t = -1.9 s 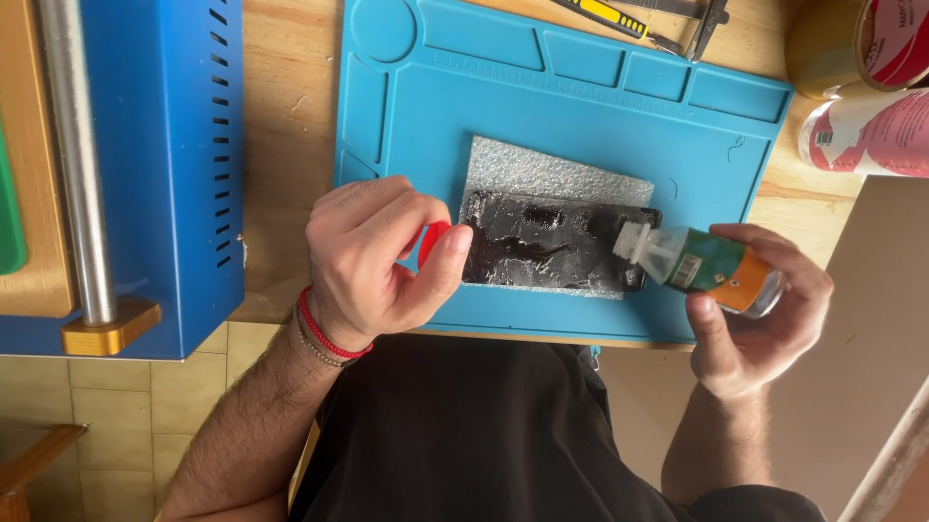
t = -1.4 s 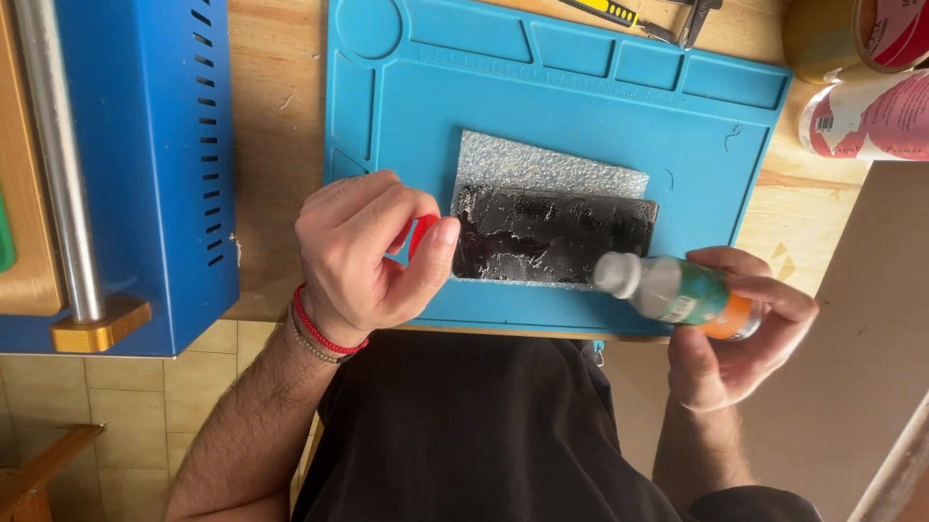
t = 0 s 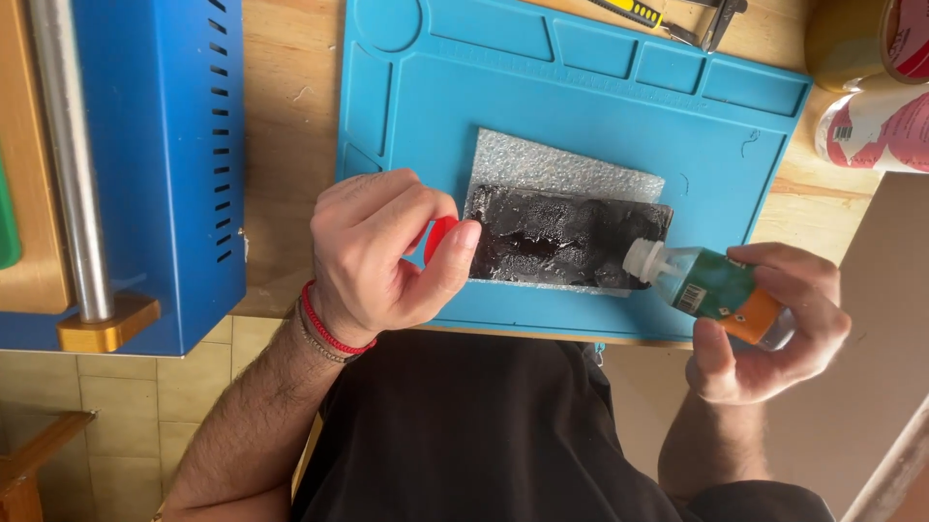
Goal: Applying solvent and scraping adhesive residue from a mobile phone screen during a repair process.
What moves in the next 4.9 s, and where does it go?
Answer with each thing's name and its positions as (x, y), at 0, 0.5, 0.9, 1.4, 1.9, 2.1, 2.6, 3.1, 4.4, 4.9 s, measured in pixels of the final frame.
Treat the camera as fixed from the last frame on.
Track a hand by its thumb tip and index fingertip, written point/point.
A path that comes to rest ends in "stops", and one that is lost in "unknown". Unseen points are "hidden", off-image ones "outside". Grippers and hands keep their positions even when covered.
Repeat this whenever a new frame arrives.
clear solvent bottle with green and orange label: (714, 289) (616, 261) (696, 272) (707, 311) (574, 247) (555, 228) (693, 281) (617, 368) (596, 131) hidden
red bottle cap: (440, 239) (443, 237) (443, 238) (444, 236) (439, 239) (438, 240) (449, 234) (560, 362) (547, 74) hidden
left hand: (467, 216)/(433, 247) (469, 214)/(438, 243) (468, 218)/(438, 243) (469, 215)/(439, 245) (466, 220)/(436, 245) (464, 219)/(432, 245) (463, 242)/(460, 222) (571, 377)/(604, 367) (603, 165)/outside unknown
right hand: (709, 319)/(768, 282) (609, 291)/(656, 242) (689, 299)/(759, 269) (706, 340)/(757, 314) (571, 281)/(597, 241) (554, 259)/(582, 212) (698, 316)/(748, 283) (603, 403)/(650, 373) (630, 411)/(510, 340) (664, 397)/(648, 368)

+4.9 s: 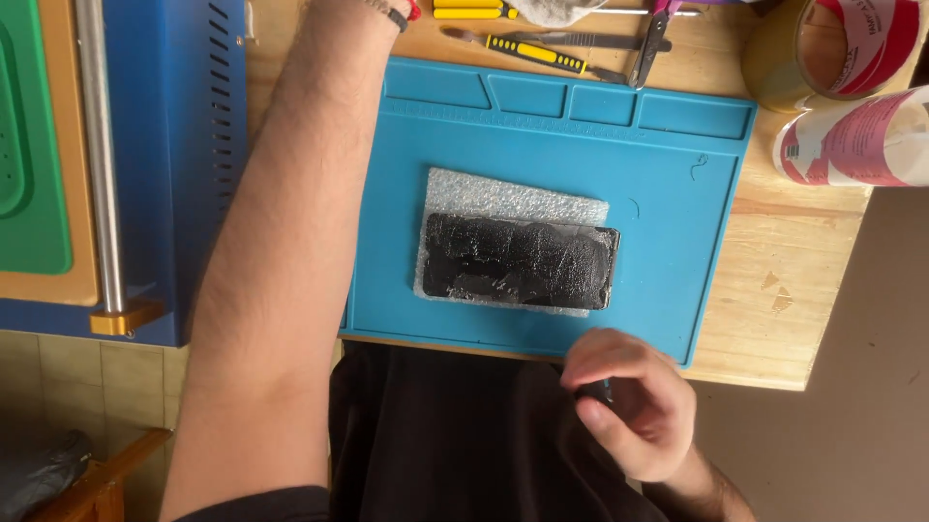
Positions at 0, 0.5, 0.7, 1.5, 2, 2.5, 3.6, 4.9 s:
right hand: (580, 399)/(572, 373) (426, 333)/(450, 217) (427, 339)/(455, 219) (480, 341)/(523, 223) (496, 363)/(525, 253) (518, 363)/(555, 259) (487, 366)/(518, 276) (556, 339)/(592, 237)

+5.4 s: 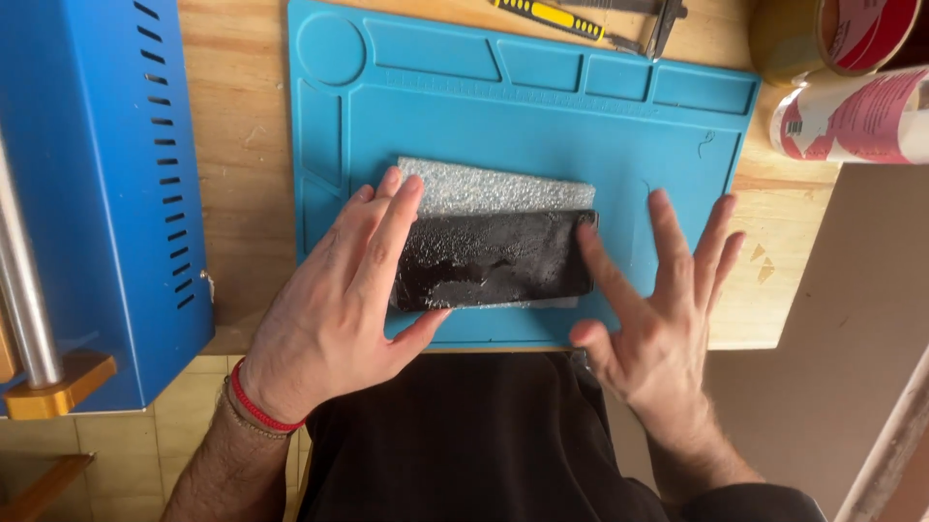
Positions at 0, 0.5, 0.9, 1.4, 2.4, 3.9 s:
right hand: (569, 334)/(573, 228) (559, 327)/(571, 220) (536, 340)/(538, 222) (481, 390)/(490, 266) (503, 360)/(553, 225) (564, 393)/(543, 279)

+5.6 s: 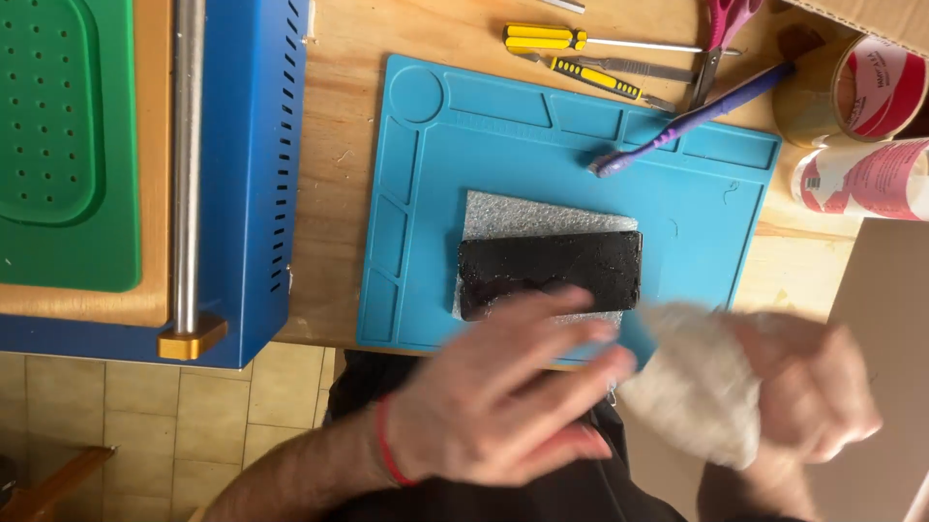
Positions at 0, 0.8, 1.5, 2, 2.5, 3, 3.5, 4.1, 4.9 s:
black phone screen: (550, 273) (550, 273) (550, 273) (550, 273) (550, 273) (550, 273) (542, 281) (560, 289) (559, 285)
silvery foam padding sheet: (546, 220) (546, 220) (546, 220) (546, 220) (546, 220) (546, 220) (546, 220) (566, 237) (562, 237)
crumpled white cloth: (697, 380) (633, 410) (646, 409) (639, 448) (751, 184) outside (616, 52) stops
yellow and black metal spudger: (597, 78) (597, 78) (597, 78) (597, 78) (597, 78) (597, 78) (579, 86) (674, 156) (846, 311)
left hand: (604, 442)/(606, 343) (619, 341)/(688, 308) (642, 340)/(679, 286) (661, 380)/(721, 321) (545, 390)/(562, 300) (472, 283)/(470, 227) (507, 332)/(511, 214) (519, 336)/(529, 231) (513, 343)/(520, 218)
right hand: (866, 361)/(885, 385) (625, 405)/(621, 433) (623, 437)/(630, 394) (661, 459)/(723, 467) (715, 213)/(750, 258) (651, 54)/outside (609, 95)/(597, 62) (647, 174)/(630, 125) (883, 280)/(785, 252)

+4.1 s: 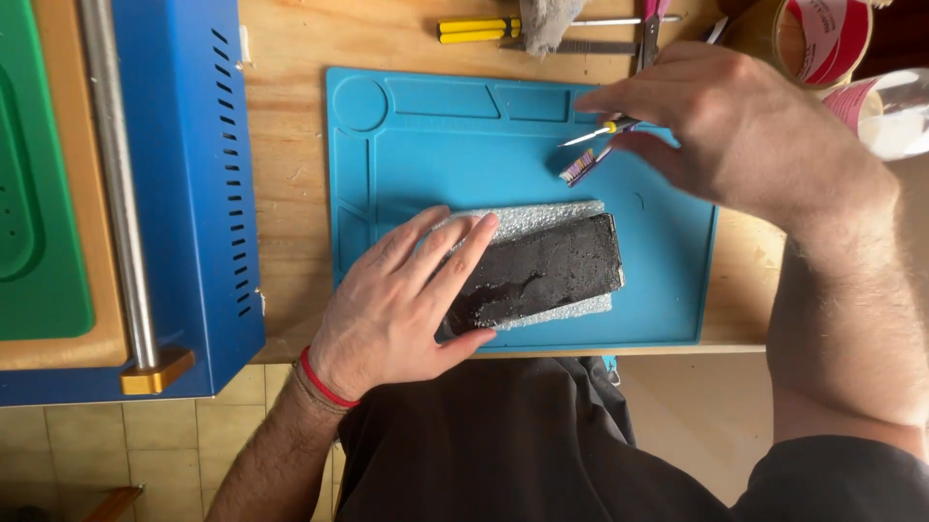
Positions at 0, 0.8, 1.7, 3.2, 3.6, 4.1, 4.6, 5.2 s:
black phone screen: (533, 273) (533, 269) (536, 261) (569, 273) (564, 272) (563, 272) (561, 274) (556, 252)
silvery foam padding sheet: (533, 220) (531, 221) (531, 213) (589, 240) (581, 237) (582, 236) (581, 238) (549, 214)
yellow and black metal spudger: (621, 125) (817, 260) (748, 267) (649, 337) (654, 333) (642, 328) (645, 328) (766, 293)
left hand: (498, 324)/(492, 218) (497, 332)/(482, 207) (512, 319)/(487, 211) (537, 306)/(555, 221) (538, 307)/(560, 233) (535, 302)/(558, 233) (539, 304)/(559, 233) (551, 291)/(512, 233)
right hand: (606, 147)/(580, 100) (851, 224)/(757, 208) (755, 256)/(727, 228) (628, 328)/(616, 311) (626, 324)/(621, 310) (617, 315)/(613, 308) (613, 315)/(611, 306) (760, 314)/(775, 295)

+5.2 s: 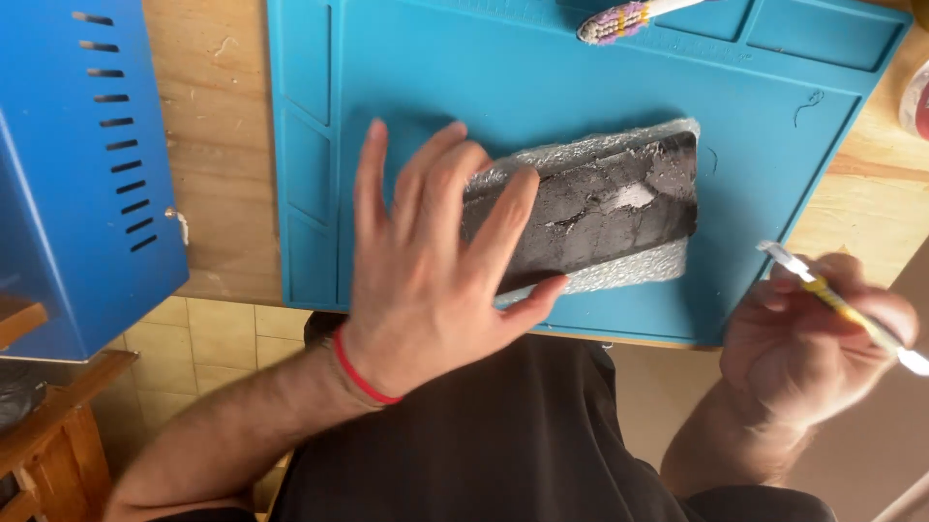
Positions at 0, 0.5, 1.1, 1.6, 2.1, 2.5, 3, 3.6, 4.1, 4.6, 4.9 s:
black phone screen: (581, 212) (605, 219) (601, 206) (603, 204) (607, 205) (606, 204) (610, 205) (610, 202) (609, 211) (581, 250) (579, 244)
silvery foam padding sheet: (584, 157) (603, 161) (583, 158) (583, 155) (588, 156) (587, 155) (590, 154) (590, 153) (595, 161) (606, 187) (601, 184)
yellow and black metal spudger: (842, 306) (781, 234) (712, 204) (773, 191) (743, 217) (751, 215) (755, 232) (747, 232) (875, 244) (706, 263) (671, 264)
left hand: (563, 264)/(525, 178) (574, 300)/(542, 178) (541, 296)/(513, 211) (542, 293)/(514, 210) (543, 293)/(515, 210) (543, 295)/(516, 211) (543, 296)/(518, 212) (544, 294)/(519, 210) (533, 293)/(521, 212) (505, 299)/(529, 183) (510, 280)/(527, 179)
right hand: (825, 332)/(851, 310) (711, 224)/(788, 223) (649, 200)/(683, 199) (685, 182)/(719, 193) (662, 200)/(700, 212) (653, 200)/(699, 215) (660, 210)/(702, 224) (671, 205)/(715, 215) (827, 236)/(828, 197) (763, 252)/(678, 252) (722, 248)/(635, 246)

